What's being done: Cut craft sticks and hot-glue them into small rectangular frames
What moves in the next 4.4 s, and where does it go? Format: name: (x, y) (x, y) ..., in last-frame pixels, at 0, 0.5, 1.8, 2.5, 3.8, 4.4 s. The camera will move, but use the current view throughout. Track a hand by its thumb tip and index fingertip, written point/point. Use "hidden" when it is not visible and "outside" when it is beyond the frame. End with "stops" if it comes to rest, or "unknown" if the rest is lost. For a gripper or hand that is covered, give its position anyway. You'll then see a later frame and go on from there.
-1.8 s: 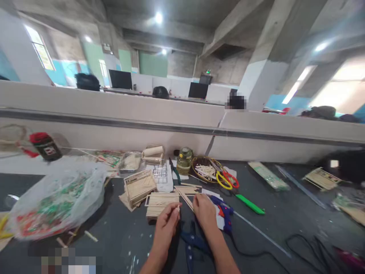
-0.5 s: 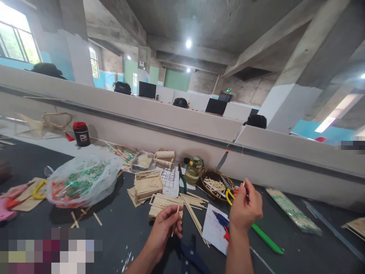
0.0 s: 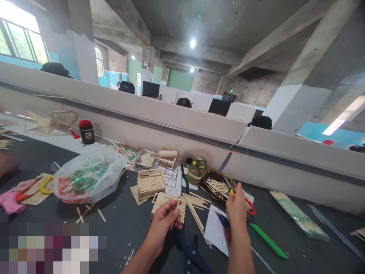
short wooden stick: (175, 215) (160, 199) (167, 208) (167, 208) (163, 199) (164, 201)
long wooden stick: hidden (193, 214) (191, 202) (194, 204) (179, 225) (179, 226)
left hand: (182, 209)/(181, 203) (163, 194)/(162, 197) (171, 201)/(171, 199) (171, 201)/(172, 199) (166, 197)/(163, 194) (165, 196)/(162, 195)
right hand: (232, 192)/(238, 182) (195, 193)/(193, 197) (197, 204)/(195, 207) (199, 208)/(197, 212) (175, 217)/(175, 221) (175, 217)/(174, 222)

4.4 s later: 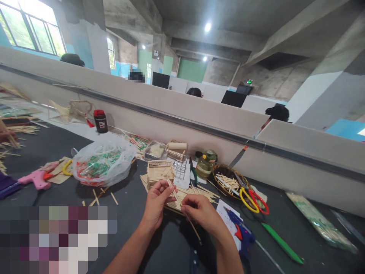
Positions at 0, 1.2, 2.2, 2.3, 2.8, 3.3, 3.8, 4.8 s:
short wooden stick: (173, 191) (178, 197) (192, 196) (191, 196) (190, 193) stops
long wooden stick: (188, 217) (190, 216) (208, 184) (207, 183) (210, 182) (206, 183) (203, 184) (206, 181)
left hand: (174, 186)/(171, 185) (180, 192)/(179, 185) (189, 204)/(189, 198) (188, 202)/(187, 198) (184, 197)/(184, 195) (183, 200)/(183, 194) (181, 199)/(182, 195) (187, 198)/(188, 204)
right hand: (183, 208)/(183, 212) (185, 192)/(188, 196) (206, 183)/(205, 184) (202, 184)/(200, 184) (199, 187)/(200, 184) (199, 185)/(199, 184) (197, 186)/(197, 186) (193, 188)/(192, 188)

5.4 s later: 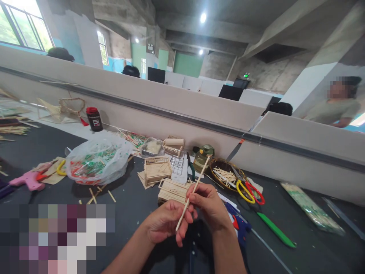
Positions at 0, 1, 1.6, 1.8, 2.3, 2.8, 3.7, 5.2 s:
short wooden stick: (182, 217) (161, 181) (179, 195) (184, 193) (183, 204) (184, 213) (190, 213) (189, 222)
long wooden stick: (193, 193) (157, 162) (183, 175) (190, 177) (187, 190) (186, 193) (194, 191) (198, 202)
dark blue cutter: (195, 247) (195, 247) (195, 247) (195, 247) (195, 247) (195, 247) (195, 247) (210, 210)
left hand: (184, 210)/(191, 223) (164, 179)/(165, 181) (184, 193)/(184, 200) (188, 197)/(187, 206) (189, 203)/(189, 204) (192, 207)/(190, 208) (198, 208)/(196, 213) (197, 220)/(197, 220)
right hand: (188, 196)/(187, 198) (188, 204)/(185, 178) (193, 187)/(189, 180) (189, 186)/(186, 186) (186, 191)/(185, 197) (186, 192)/(185, 199) (189, 200)/(189, 203) (216, 217)/(216, 207)

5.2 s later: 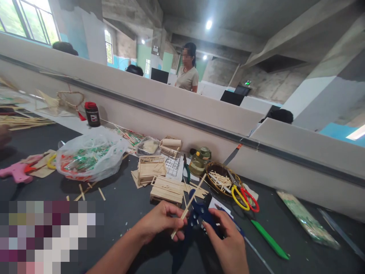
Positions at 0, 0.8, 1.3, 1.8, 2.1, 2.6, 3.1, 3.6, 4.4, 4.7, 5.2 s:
short wooden stick: (179, 226) (179, 207) (170, 191) hidden hidden hidden hidden hidden hidden hidden hidden
long wooden stick: (189, 205) (189, 192) (176, 177) (185, 182) (188, 188) (192, 191) (193, 189) (190, 187) (187, 192) (187, 189) (185, 184)
dark blue cutter: (202, 215) (184, 191) (194, 197) (181, 201) (179, 202) (179, 204) (180, 204) (182, 206) (194, 208) (193, 207) (184, 210)
left hand: (187, 224)/(188, 224) (184, 212)/(184, 216) (175, 192)/(176, 195) (171, 195)/(174, 202) (166, 196)/(172, 197) (164, 196)/(174, 193) (165, 195)/(172, 195) (166, 199)/(174, 197) (175, 207)/(173, 216) unknown
right hand: (207, 222)/(209, 212) (175, 221)/(195, 190) (194, 211)/(199, 187) (186, 218)/(187, 189) (184, 218)/(185, 191) (184, 220)/(184, 193) (183, 219)/(181, 195) (186, 227)/(182, 198) (188, 221)/(188, 206) (187, 221)/(187, 206) (188, 230)/(187, 203)

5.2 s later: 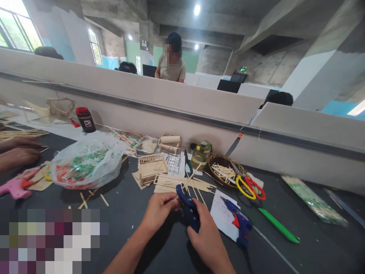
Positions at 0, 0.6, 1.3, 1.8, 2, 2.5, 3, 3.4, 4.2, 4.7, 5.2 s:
long wooden stick: (188, 181) (193, 188) (197, 191) (196, 191) (196, 191) (191, 184) (198, 203) (196, 202) (196, 194) (183, 185) (195, 197)
dark blue cutter: (189, 207) (189, 209) (189, 208) (188, 208) (188, 208) (203, 208) (204, 207) (201, 208) (204, 210) (191, 208) (188, 210)
left hand: (180, 201)/(182, 207) (173, 205)/(177, 212) (170, 202)/(180, 198) (169, 203)/(180, 197) (170, 203)/(180, 198) (192, 209)/(194, 211) (192, 219)/(194, 221) (193, 221)/(193, 222) (192, 212)/(194, 218) (177, 199)/(183, 200) (177, 205)/(182, 212)
right hand: (195, 228)/(192, 200) (195, 227)/(192, 200) (192, 226)/(189, 201) (191, 226)/(188, 201) (191, 224)/(188, 202) (198, 216)/(201, 197) (196, 211)/(198, 202) (195, 212)/(195, 205) (199, 215)/(199, 202) (196, 221)/(193, 203) (195, 224)/(190, 204)

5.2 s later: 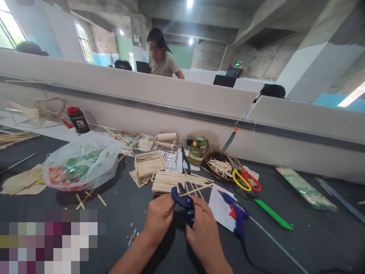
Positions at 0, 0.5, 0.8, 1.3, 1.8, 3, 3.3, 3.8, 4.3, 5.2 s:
short wooden stick: hidden hidden hidden hidden hidden (152, 199) (156, 193) (152, 192) (139, 180) (170, 203)
long wooden stick: (192, 192) (197, 195) (194, 193) (187, 193) (185, 173) (185, 173) (185, 173) (179, 175) (183, 177) (176, 199)
dark blue cutter: (185, 205) (185, 207) (183, 208) (180, 212) (178, 212) (180, 234) (177, 247) stops
left hand: (174, 201)/(179, 207) (172, 202)/(182, 201) (168, 205)/(178, 206) (169, 210)/(168, 220) (170, 211)/(169, 219) (162, 189)/(162, 193) (160, 186)/(163, 185) (156, 183)/(159, 178) (140, 174)/(140, 171) (173, 192)/(174, 186)
right hand: (193, 218)/(187, 199) (189, 220)/(183, 202) (187, 222)/(184, 203) (183, 225)/(181, 216) (181, 222)/(180, 219) (181, 249)/(183, 227) (178, 226)/(178, 212) (176, 178)/(174, 182) (190, 178)/(188, 179) (173, 206)/(176, 210)

